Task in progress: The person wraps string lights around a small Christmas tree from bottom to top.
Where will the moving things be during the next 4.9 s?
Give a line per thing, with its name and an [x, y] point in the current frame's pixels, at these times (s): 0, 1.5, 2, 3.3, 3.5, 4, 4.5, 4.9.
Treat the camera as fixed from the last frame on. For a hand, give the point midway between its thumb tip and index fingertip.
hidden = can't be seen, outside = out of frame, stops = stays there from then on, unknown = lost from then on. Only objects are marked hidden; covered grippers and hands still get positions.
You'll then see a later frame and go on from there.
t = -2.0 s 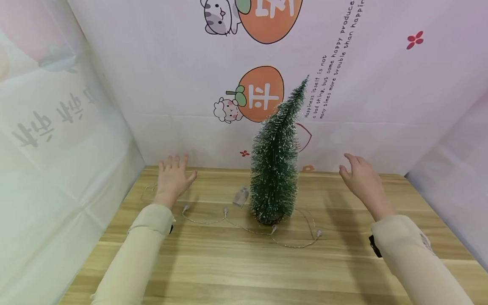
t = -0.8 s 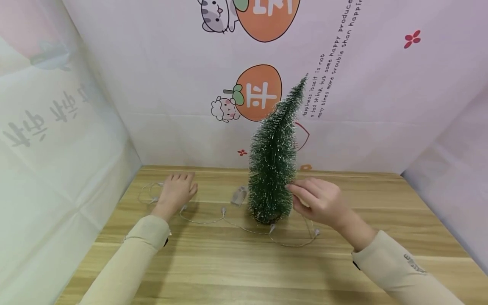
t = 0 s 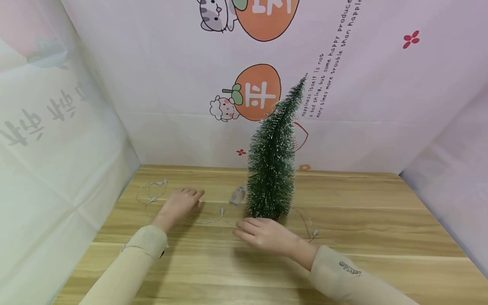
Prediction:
clear string lights: [224, 219] [224, 222] [223, 223] [220, 208] [216, 204] [213, 194] [208, 185] [205, 180]
left hand: [206, 197] [210, 218] [210, 215] [200, 190] [196, 187] [187, 173] [177, 163] [172, 158]
right hand: [244, 230] [244, 236] [242, 235] [241, 222] [241, 219] [240, 213] [245, 209] [246, 204]

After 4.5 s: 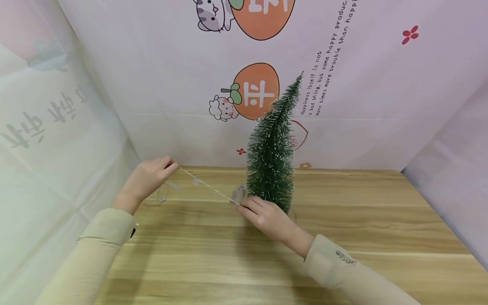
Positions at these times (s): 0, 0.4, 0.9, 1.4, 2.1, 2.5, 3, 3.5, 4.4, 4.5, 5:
clear string lights: [207, 185] [204, 180] [198, 173] [192, 165] [184, 148] [183, 142] [184, 135] [184, 128] [183, 117] [184, 115] [185, 112]
left hand: [177, 163] [171, 158] [163, 149] [151, 135] [141, 105] [139, 92] [146, 82] [153, 78] [161, 71] [161, 71] [162, 66]
right hand: [244, 208] [246, 203] [243, 200] [242, 197] [233, 194] [233, 193] [226, 172] [219, 141] [207, 134] [207, 136] [215, 134]

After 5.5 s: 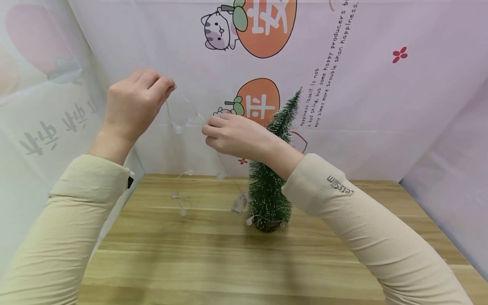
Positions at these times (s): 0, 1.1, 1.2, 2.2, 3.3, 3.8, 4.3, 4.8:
clear string lights: [196, 112] [194, 107] [194, 106] [199, 109] [185, 106] [185, 105] [185, 95] [191, 90]
left hand: [174, 83] [165, 86] [164, 85] [161, 107] [148, 94] [150, 89] [147, 82] [146, 90]
right hand: [219, 135] [216, 119] [216, 112] [237, 107] [213, 108] [207, 113] [220, 95] [224, 78]

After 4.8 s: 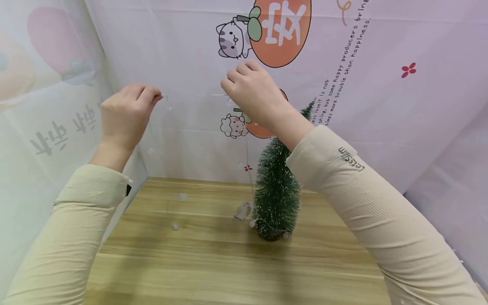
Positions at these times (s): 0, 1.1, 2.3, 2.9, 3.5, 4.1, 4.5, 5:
clear string lights: [206, 96] [206, 100] [219, 91] [227, 93] [231, 90] stops
left hand: [163, 94] [160, 96] [169, 92] [175, 96] [173, 97] [171, 100] [167, 100] [164, 100]
right hand: [239, 86] [232, 95] [254, 79] [265, 85] [275, 81] [281, 79] [284, 74] [287, 73]

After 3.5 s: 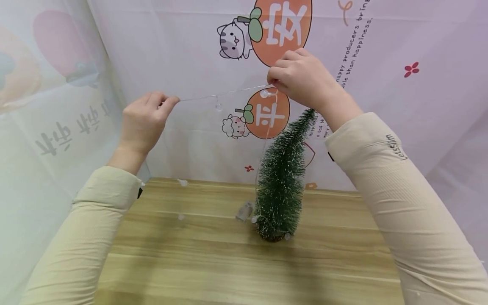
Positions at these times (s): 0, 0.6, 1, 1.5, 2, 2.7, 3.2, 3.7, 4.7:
clear string lights: [231, 91] [232, 91] [231, 89] [233, 89] [232, 88] [235, 93] [247, 95] [251, 94] [256, 100]
left hand: [174, 98] [172, 102] [168, 101] [165, 102] [164, 103] [166, 102] [180, 102] [184, 96] [190, 91]
right hand: [276, 81] [281, 80] [285, 75] [288, 74] [285, 73] [292, 80] [306, 84] [311, 83] [311, 90]

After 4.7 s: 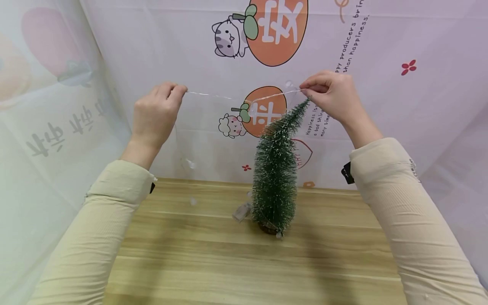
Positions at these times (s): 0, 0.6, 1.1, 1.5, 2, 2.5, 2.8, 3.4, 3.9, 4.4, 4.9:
clear string lights: [252, 99] [254, 86] [258, 84] [258, 85] [259, 83] [261, 87] [260, 86] [262, 86] [264, 92] [270, 100] [275, 108]
left hand: [184, 90] [186, 91] [187, 90] [186, 89] [188, 85] [189, 82] [188, 84] [192, 84] [196, 87] [203, 99] [211, 115]
right hand: [308, 88] [311, 81] [322, 74] [330, 72] [330, 75] [330, 84] [330, 85] [334, 75] [334, 81] [343, 84] [351, 93]

